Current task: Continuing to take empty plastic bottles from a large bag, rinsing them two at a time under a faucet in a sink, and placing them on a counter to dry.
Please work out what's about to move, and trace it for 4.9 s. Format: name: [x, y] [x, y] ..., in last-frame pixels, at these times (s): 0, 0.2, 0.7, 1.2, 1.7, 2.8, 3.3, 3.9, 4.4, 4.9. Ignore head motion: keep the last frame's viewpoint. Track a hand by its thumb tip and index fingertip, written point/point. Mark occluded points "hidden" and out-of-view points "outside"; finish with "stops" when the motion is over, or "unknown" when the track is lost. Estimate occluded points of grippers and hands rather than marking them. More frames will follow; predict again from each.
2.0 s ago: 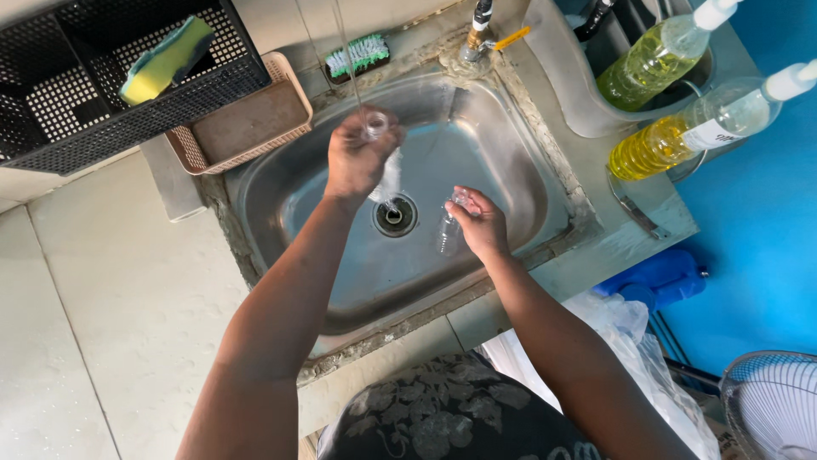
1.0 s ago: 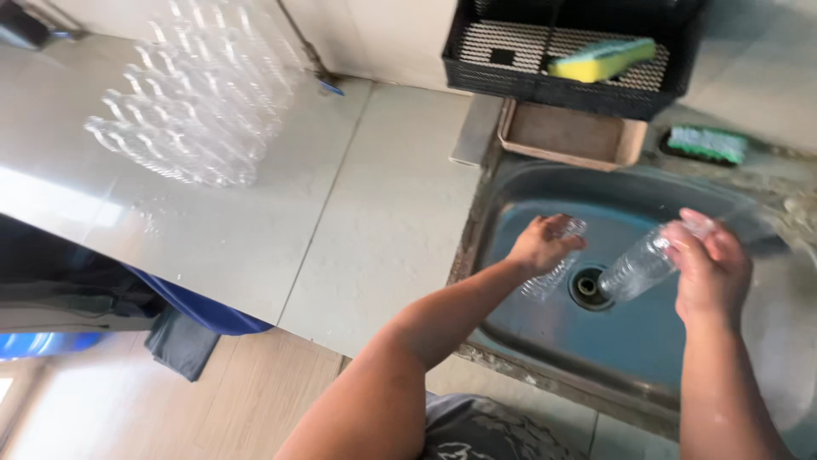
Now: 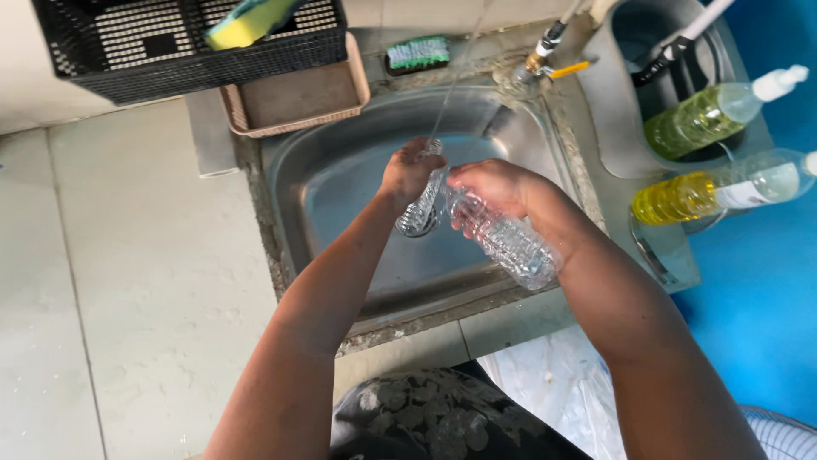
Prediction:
clear plastic bottle: [421, 194] [439, 192] [424, 172] [419, 150] [388, 157] [412, 210] [383, 242] outside outside outside
clear plastic bottle: [504, 239] [515, 253] [477, 211] [448, 190] [423, 178] [454, 225] [423, 245] outside outside outside
left hand: [449, 165]/[437, 149] [447, 155]/[444, 147] [447, 178]/[441, 155] [444, 168]/[437, 149] [411, 169]/[396, 126] [411, 182]/[416, 187] [371, 222]/[380, 235] outside outside outside
right hand: [454, 190]/[442, 185] [465, 206]/[475, 195] [455, 183]/[465, 172] [435, 182]/[445, 155] [408, 171]/[413, 140] [440, 172]/[428, 189] [384, 216]/[399, 239] outside outside outside

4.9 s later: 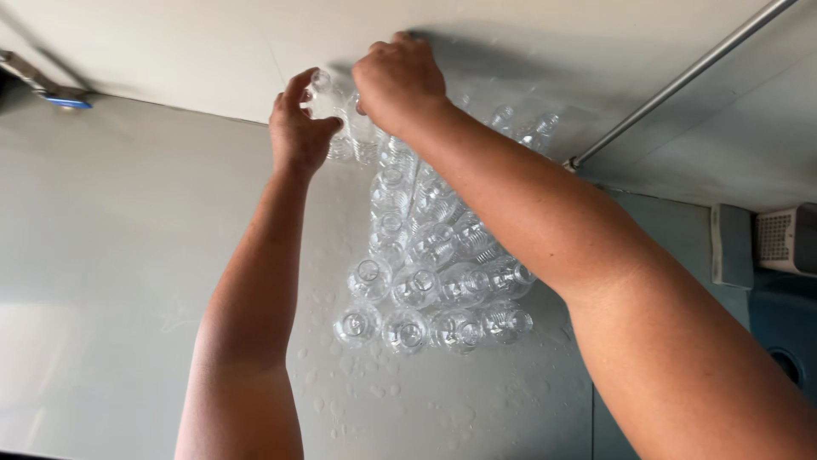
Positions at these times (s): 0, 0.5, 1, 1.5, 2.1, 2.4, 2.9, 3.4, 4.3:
clear plastic bottle: [332, 121] [357, 96] hidden hidden hidden hidden hidden hidden hidden
clear plastic bottle: [366, 132] [392, 104] hidden hidden hidden hidden hidden hidden hidden
left hand: [335, 130]/[318, 81] [335, 122]/[297, 67] [623, 406]/[646, 377] outside outside outside outside outside outside
right hand: [364, 118]/[375, 96] [570, 170]/[581, 131] [650, 430]/[693, 395] outside outside outside outside outside outside

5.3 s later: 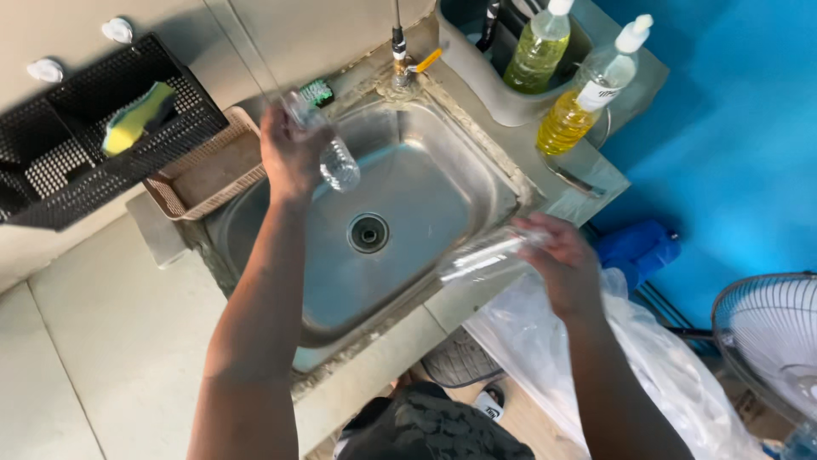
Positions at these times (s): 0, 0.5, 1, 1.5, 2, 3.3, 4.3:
clear plastic bottle: [323, 143] [318, 164] [324, 159] [337, 192] [300, 264] [311, 235] [333, 191]
clear plastic bottle: [492, 257] [404, 234] [393, 235] [389, 238] [331, 211] [327, 195] [401, 210]
left hand: [333, 141]/[300, 110] [340, 181]/[325, 148] [347, 179]/[332, 145] [328, 133]/[352, 137] [286, 217]/[298, 224] [319, 214]/[310, 202] [324, 171]/[317, 164]
right hand: [521, 256]/[533, 227] [398, 232]/[410, 208] [381, 239]/[388, 219] [377, 225]/[387, 211] [320, 203]/[328, 184] [312, 175]/[318, 155] [387, 191]/[393, 177]

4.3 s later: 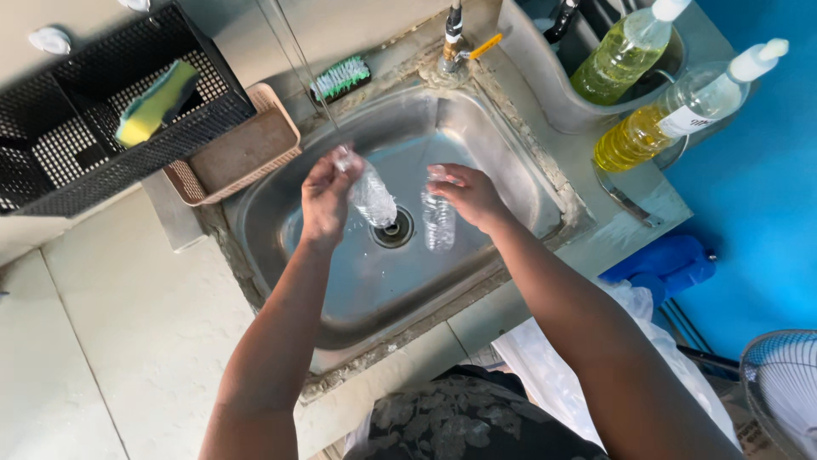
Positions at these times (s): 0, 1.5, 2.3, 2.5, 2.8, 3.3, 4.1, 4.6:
clear plastic bottle: [368, 192] [347, 286] outside outside outside outside hidden hidden
clear plastic bottle: [438, 215] [423, 259] outside outside outside outside hidden hidden
left hand: [360, 169]/[353, 159] [367, 249]/[380, 266] outside outside outside outside outside outside
right hand: [426, 193]/[432, 176] [398, 248]/[399, 261] outside outside outside outside [141, 450]/[143, 440] outside/[422, 455]

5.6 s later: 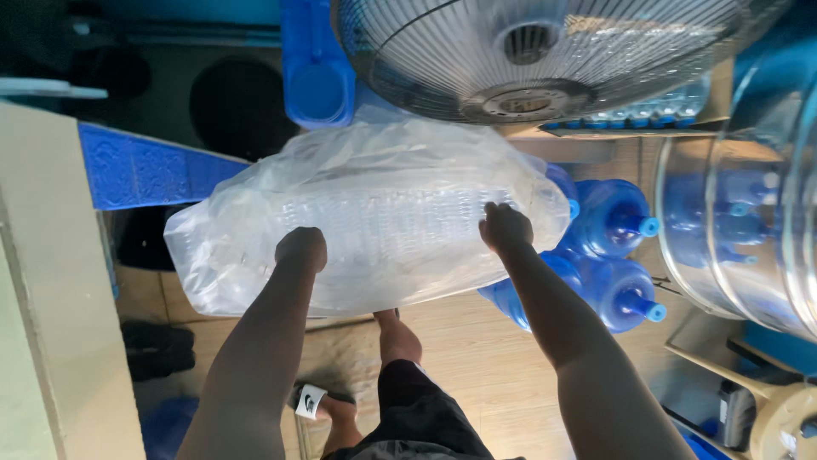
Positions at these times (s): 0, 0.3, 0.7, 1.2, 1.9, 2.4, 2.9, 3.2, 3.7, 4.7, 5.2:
clear plastic bottle: hidden hidden hidden hidden [97, 287] outside stops
large translucent plastic bag: [370, 217] [374, 218] [373, 219] [374, 223] [162, 398] stops
left hand: [317, 263]/[317, 261] [327, 236]/[309, 221] [343, 228]/[303, 211] [362, 231]/[320, 202] outside outside outside outside outside outside outside
right hand: [480, 229]/[485, 217] [427, 208]/[437, 197] [422, 215]/[446, 197] [447, 228]/[463, 208] [88, 367]/[47, 276] outside outside outside outside outside outside

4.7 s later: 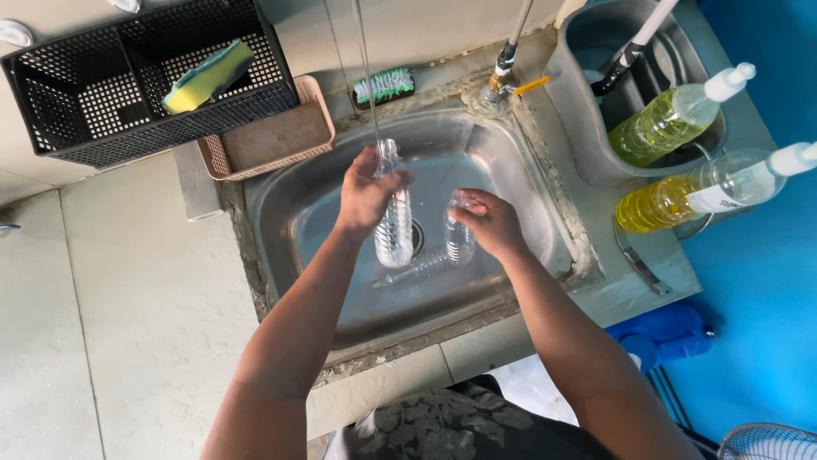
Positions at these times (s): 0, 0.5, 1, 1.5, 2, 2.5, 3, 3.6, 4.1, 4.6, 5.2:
clear plastic bottle: [392, 211] [400, 225] [386, 167] [335, 238] [343, 237] [342, 241] [358, 228] [383, 257] [370, 151] [371, 244] [346, 275]
clear plastic bottle: [460, 233] [458, 237] [433, 209] [391, 217] [394, 208] [389, 217] [388, 224] [428, 250] [405, 190] [438, 261] [407, 264]
left hand: [412, 181]/[403, 164] [392, 174]/[395, 183] [415, 179]/[399, 159] [347, 220]/[334, 206] [347, 213]/[337, 202] [348, 219]/[336, 208] [361, 189]/[353, 183] [380, 210]/[385, 207] [400, 173]/[382, 151] [368, 197]/[384, 216] [338, 249]/[354, 264]
right hand: [451, 218]/[461, 199] [431, 224]/[439, 207] [409, 206]/[418, 185] [381, 200]/[387, 176] [381, 193]/[387, 166] [377, 196]/[383, 172] [362, 172]/[363, 162] [388, 205]/[394, 192] [390, 172]/[397, 150] [400, 203]/[407, 222] [361, 249]/[369, 269]

